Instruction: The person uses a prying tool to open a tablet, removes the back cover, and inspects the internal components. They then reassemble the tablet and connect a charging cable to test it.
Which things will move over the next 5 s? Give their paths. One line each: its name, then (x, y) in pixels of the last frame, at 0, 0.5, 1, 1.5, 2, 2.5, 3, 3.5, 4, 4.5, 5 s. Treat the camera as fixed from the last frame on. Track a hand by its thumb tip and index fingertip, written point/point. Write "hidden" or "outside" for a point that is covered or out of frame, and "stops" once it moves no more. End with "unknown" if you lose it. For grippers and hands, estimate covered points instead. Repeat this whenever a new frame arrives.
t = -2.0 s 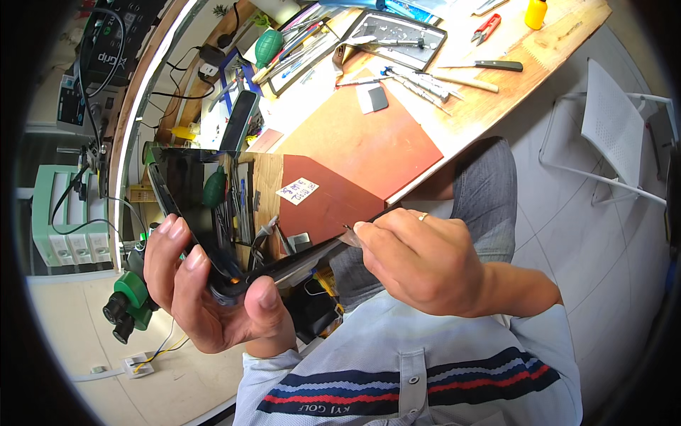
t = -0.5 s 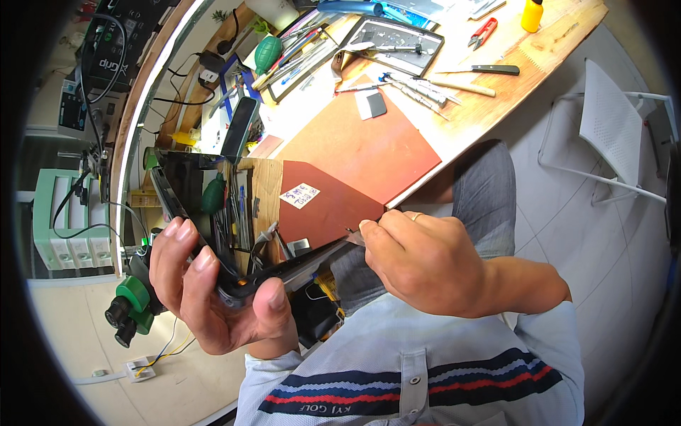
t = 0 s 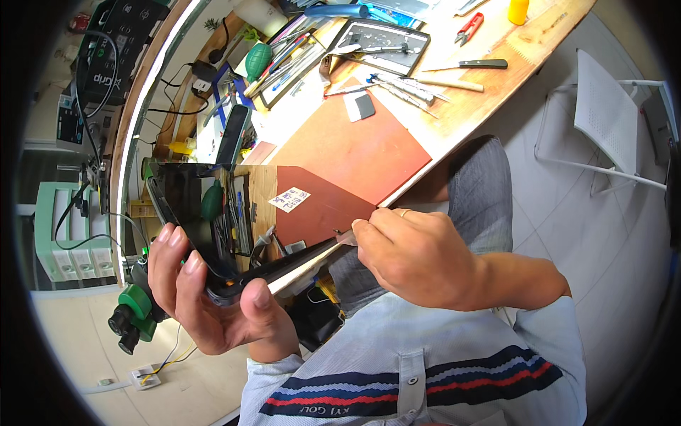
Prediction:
black tablet with white label: (255, 222) (269, 216) (264, 215) (261, 218) (255, 216) (253, 215) (253, 215) (255, 221) (259, 224) (265, 235) (260, 224)
thin clear plastic prying card: (347, 237) (350, 233) (345, 236) (348, 236) (342, 236) (344, 236) (350, 234) (350, 231) (369, 226) (373, 228) (360, 235)
left hand: (262, 291)/(188, 255) (244, 285)/(177, 245) (249, 289)/(180, 242) (254, 294)/(181, 249) (258, 301)/(184, 252) (268, 308)/(183, 252) (275, 307)/(184, 255) (262, 301)/(180, 252) (234, 323)/(164, 280) (228, 342)/(170, 306) (246, 286)/(164, 267)
right hand: (371, 250)/(365, 231) (357, 242)/(382, 247) (373, 253)/(379, 251) (363, 246)/(374, 239) (367, 249)/(362, 224) (372, 248)/(383, 248) (377, 248)/(381, 243) (387, 244)/(380, 232) (388, 236)/(389, 228) (388, 238)/(384, 227) (377, 239)/(368, 231)

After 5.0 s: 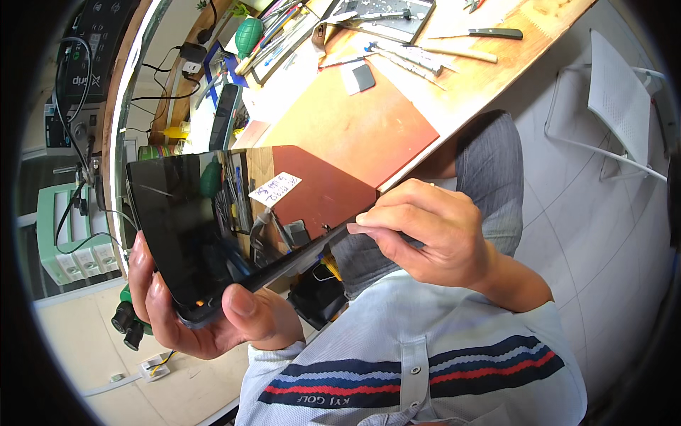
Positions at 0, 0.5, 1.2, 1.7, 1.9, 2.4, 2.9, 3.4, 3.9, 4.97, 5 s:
black tablet with white label: (239, 222) (247, 218) (243, 215) (246, 213) (245, 214) (242, 214) (239, 216) (229, 241) stops
thin clear plastic prying card: (355, 228) (347, 222) (370, 211) (365, 218) (361, 219) (359, 220) (344, 180) (330, 144) stops
red thread snips: (471, 4) (471, 4) (471, 4) (471, 4) (471, 4) (471, 4) (471, 4) (471, 4) outside (367, 226) (366, 226)
left hand: (226, 295)/(144, 275) (227, 274)/(137, 257) (234, 276)/(135, 251) (209, 267)/(138, 251) (214, 264)/(139, 249) (234, 277)/(141, 249) (231, 277)/(157, 253) (244, 295)/(165, 274) (242, 303)/(158, 278) (245, 308)/(155, 278) (247, 307)/(156, 277)
right hand: (378, 227)/(366, 219) (371, 224)/(363, 214) (379, 214)/(381, 207) (379, 220)/(370, 206) (375, 219)/(366, 203) (374, 221)/(362, 200) (339, 128)/(348, 111) outside outside (379, 227)/(384, 239) (378, 227)/(384, 239)

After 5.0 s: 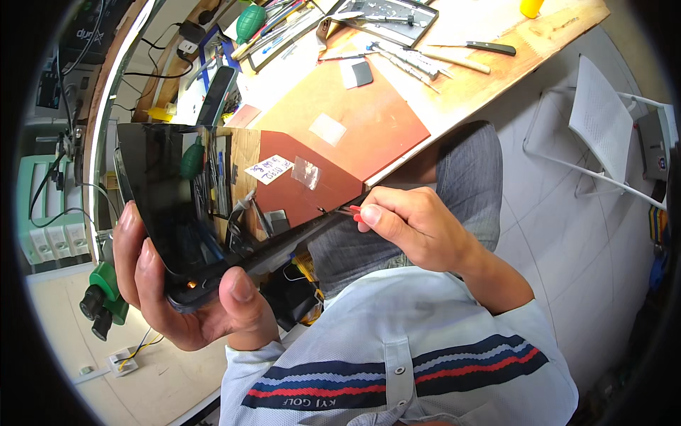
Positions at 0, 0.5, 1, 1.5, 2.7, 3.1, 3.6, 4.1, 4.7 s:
thin clear plastic prying card: (327, 129) (327, 129) (327, 129) (328, 123) (362, 199) (371, 197) (388, 120) (374, 85) (374, 85)
red thread snips: (354, 212) (407, 192) (485, 55) (473, 46) stops
left hand: (239, 279)/(136, 241) (234, 278)/(134, 231) (223, 281)/(128, 236) (221, 283)/(125, 237) (213, 277)/(126, 226) (215, 278)/(124, 216) (240, 284)/(138, 214) (254, 291)/(145, 215) (254, 305)/(137, 187)
right hand: (369, 212)/(371, 227) (413, 191)/(412, 197) (472, 55)/(482, 52) (339, 122)/(337, 87) (374, 203)/(379, 197) (385, 194)/(385, 188) (385, 129)/(387, 112) (367, 160)/(356, 110) (322, 195)/(283, 153)

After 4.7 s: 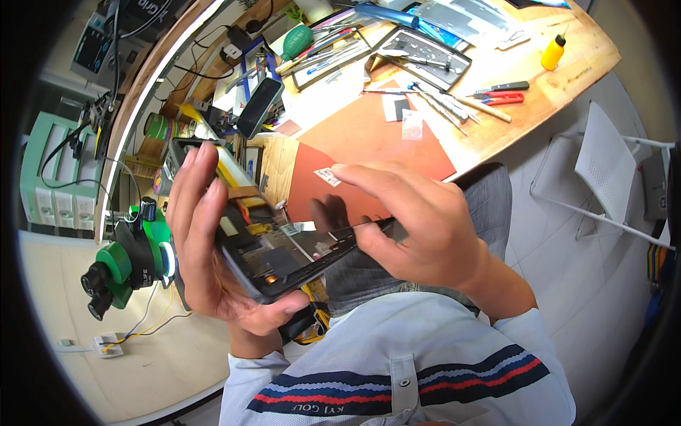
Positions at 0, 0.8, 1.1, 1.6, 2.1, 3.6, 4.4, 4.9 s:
black tablet with white label: (293, 218) (262, 240) (268, 243) (288, 227) (303, 232) (308, 196) (319, 214) (339, 213)
left hand: (313, 304)/(202, 176) (173, 259)/(166, 195) (196, 230)/(202, 196) (206, 229)/(203, 189) (230, 260)/(209, 212) (267, 265)/(282, 242) (300, 258)/(306, 251) (334, 273)/(329, 240)
right hand: (369, 216)/(345, 174) (355, 257)/(325, 231) (353, 259)/(326, 238) (381, 225)/(371, 209) (393, 224)/(386, 207) (384, 205)/(364, 182) (439, 244)/(430, 248) (409, 253)/(403, 256)

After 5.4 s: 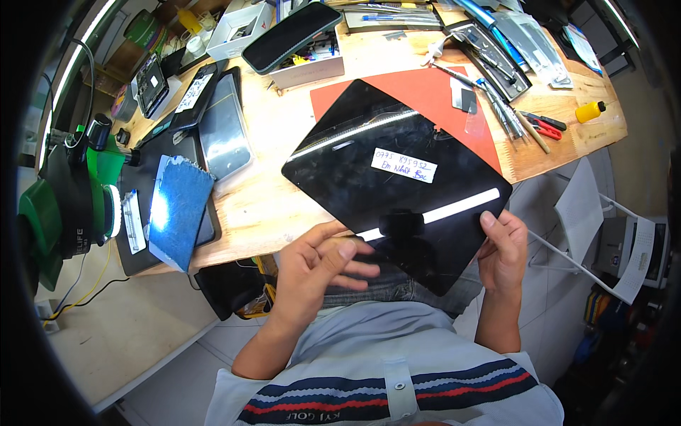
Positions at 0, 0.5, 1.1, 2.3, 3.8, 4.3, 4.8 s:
black tablet with white label: (398, 181) (401, 185) (409, 188) (421, 185) (413, 189) (416, 182) (412, 191)
left hand: (349, 244)/(354, 227) (319, 226)/(296, 192) (315, 218)/(318, 150) (291, 182)/(305, 144) (287, 179)/(301, 150) (289, 184)/(304, 148) (302, 191)/(309, 156)
right hand: (487, 215)/(472, 215) (482, 213)/(467, 219) (513, 223)/(484, 217) (468, 288)/(464, 231) (464, 280)/(453, 243) (467, 263)/(458, 218) (473, 244)/(457, 224)

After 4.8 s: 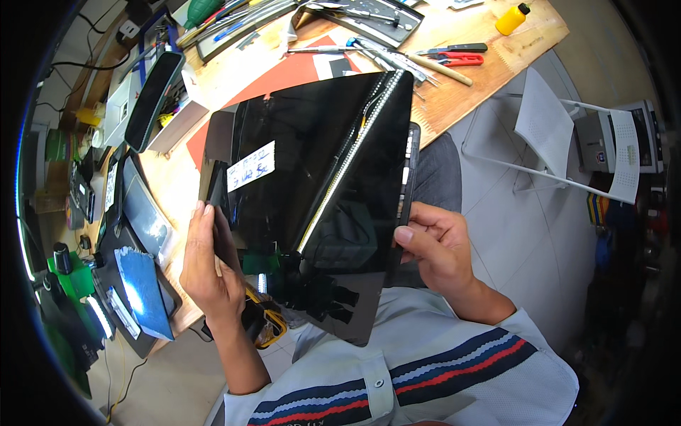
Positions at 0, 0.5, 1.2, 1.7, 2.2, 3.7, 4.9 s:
black tablet with white label: (311, 200) (311, 201) (297, 209) (268, 211) (318, 207) (326, 210) (312, 202)
left hand: (214, 241)/(207, 207) (213, 237)/(205, 210) (204, 233)/(192, 210) (199, 236)/(192, 217) (207, 250)/(195, 207) (210, 247)/(193, 209) (200, 235)/(193, 211)
right hand: (401, 231)/(380, 211) (396, 230)/(374, 209) (376, 282)/(341, 233) (349, 302)/(310, 227) (394, 237)/(375, 206) (394, 237)/(376, 211) (386, 270)/(364, 231)

